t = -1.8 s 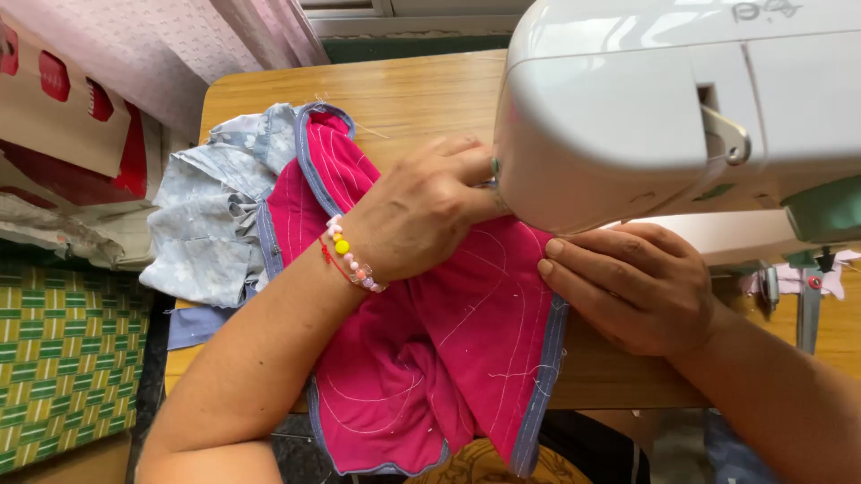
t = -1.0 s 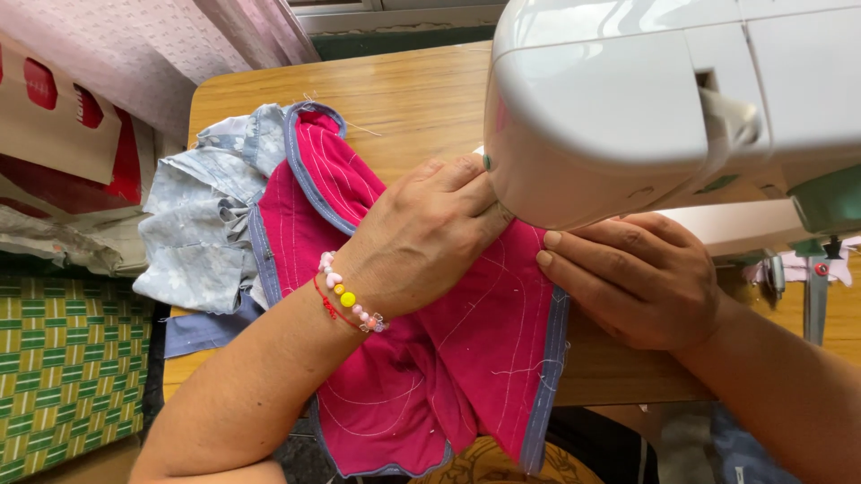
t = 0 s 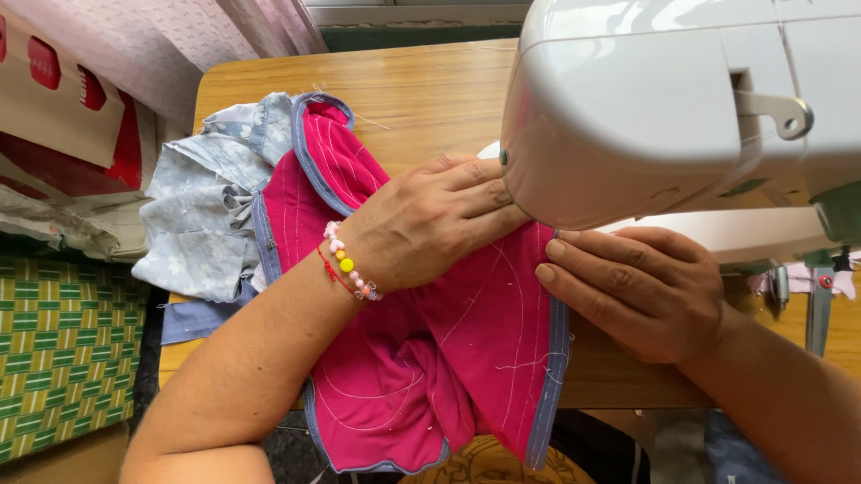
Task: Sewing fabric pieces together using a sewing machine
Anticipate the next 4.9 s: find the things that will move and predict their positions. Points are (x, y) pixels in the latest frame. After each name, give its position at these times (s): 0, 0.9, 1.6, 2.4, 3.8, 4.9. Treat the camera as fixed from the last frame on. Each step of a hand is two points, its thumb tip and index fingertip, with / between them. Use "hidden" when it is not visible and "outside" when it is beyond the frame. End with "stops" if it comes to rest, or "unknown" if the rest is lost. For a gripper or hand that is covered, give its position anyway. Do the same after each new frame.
left hand: (500, 215)/(542, 203) (504, 212)/(537, 188) (502, 218)/(538, 193) (504, 211)/(545, 177) (512, 229)/(550, 204) (510, 215)/(546, 186)
right hand: (590, 293)/(541, 270) (592, 285)/(547, 250) (596, 292)/(547, 265) (590, 285)/(548, 254) (599, 282)/(552, 255) (583, 269)/(551, 252)

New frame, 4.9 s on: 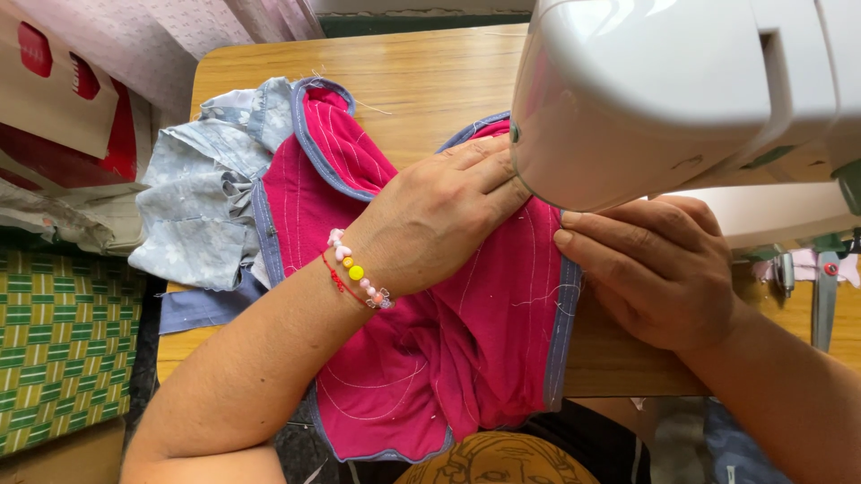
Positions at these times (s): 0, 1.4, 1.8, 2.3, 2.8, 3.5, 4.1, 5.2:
pink fabric garment with blue trim: (426, 298) (431, 304) (436, 292) (440, 286) (437, 280) stops
left hand: (517, 200)/(555, 169) (523, 220)/(563, 193) (500, 188)/(548, 179) (534, 101)/(507, 108) (538, 103)/(525, 105) (536, 100)/(521, 98) (545, 118)/(531, 119) (542, 111)/(534, 113)
right hand: (592, 254)/(558, 237) (604, 245)/(568, 229) (601, 240)/(572, 224) (607, 269)/(567, 239) (601, 257)/(564, 233) (604, 263)/(561, 235) (592, 255)/(562, 233) (594, 251)/(561, 232)

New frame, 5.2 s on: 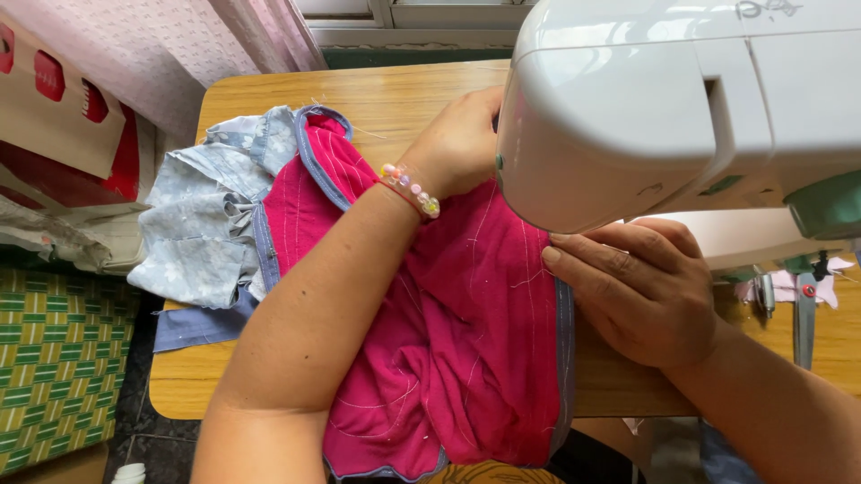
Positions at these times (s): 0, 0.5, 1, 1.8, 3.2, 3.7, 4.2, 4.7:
left hand: (529, 141)/(521, 143) (521, 135)/(512, 144) (525, 132)/(517, 141) (530, 146)/(526, 149) (527, 147)/(512, 151) (528, 135)/(502, 139) (526, 135)/(507, 143) (526, 136)/(505, 148)
right hand: (577, 274)/(547, 255) (589, 290)/(547, 268) (585, 279)/(549, 257) (578, 272)/(554, 248) (576, 271)/(549, 247) (585, 282)/(549, 257) stops

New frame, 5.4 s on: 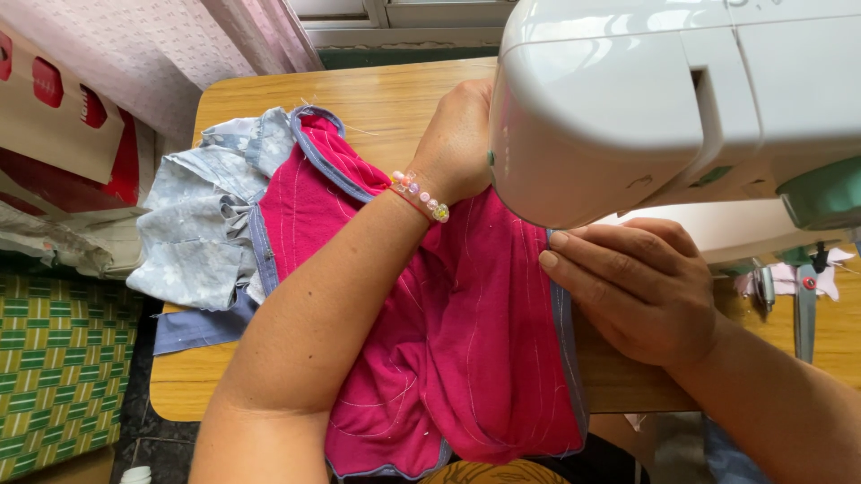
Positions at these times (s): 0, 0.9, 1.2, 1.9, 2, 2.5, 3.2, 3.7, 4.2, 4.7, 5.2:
left hand: (516, 134)/(500, 141) (516, 137)/(499, 147) (517, 135)/(500, 146) (526, 134)/(510, 142) (523, 135)/(507, 142) (521, 166)/(528, 158) (524, 134)/(522, 145) (528, 131)/(524, 135) (529, 127)/(518, 132) (521, 137)/(520, 149) (525, 134)/(517, 144)

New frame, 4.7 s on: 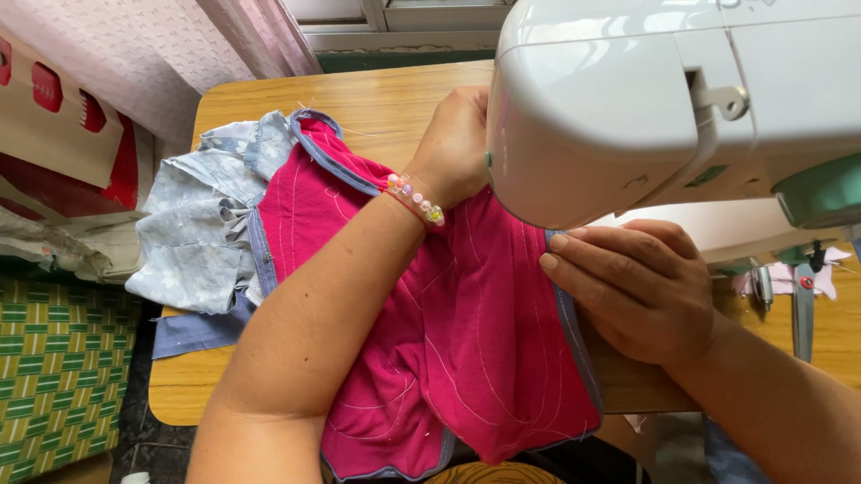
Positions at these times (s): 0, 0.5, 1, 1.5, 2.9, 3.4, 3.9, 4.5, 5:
left hand: (520, 139)/(518, 151) (523, 136)/(515, 146) (531, 131)/(519, 135) (525, 138)/(518, 144) (515, 136)/(498, 148) (522, 134)/(513, 144) (526, 130)/(504, 143) (529, 156)/(525, 156) (523, 134)/(507, 147)
right hand: (592, 291)/(547, 261) (589, 283)/(547, 256) stops

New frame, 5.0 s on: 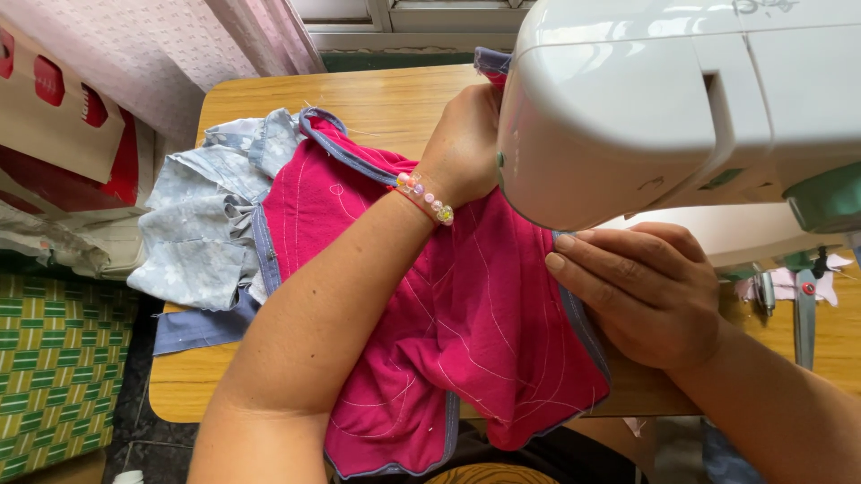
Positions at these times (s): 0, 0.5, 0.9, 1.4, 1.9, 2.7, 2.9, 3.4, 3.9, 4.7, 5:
left hand: (530, 135)/(514, 148) (533, 131)/(510, 143) (536, 127)/(508, 139) (543, 124)/(542, 118) (541, 144)/(530, 145) (537, 125)/(517, 141) (540, 123)/(532, 134) (542, 121)/(547, 113) (544, 121)/(551, 102) (535, 134)/(505, 143) (534, 133)/(494, 142)

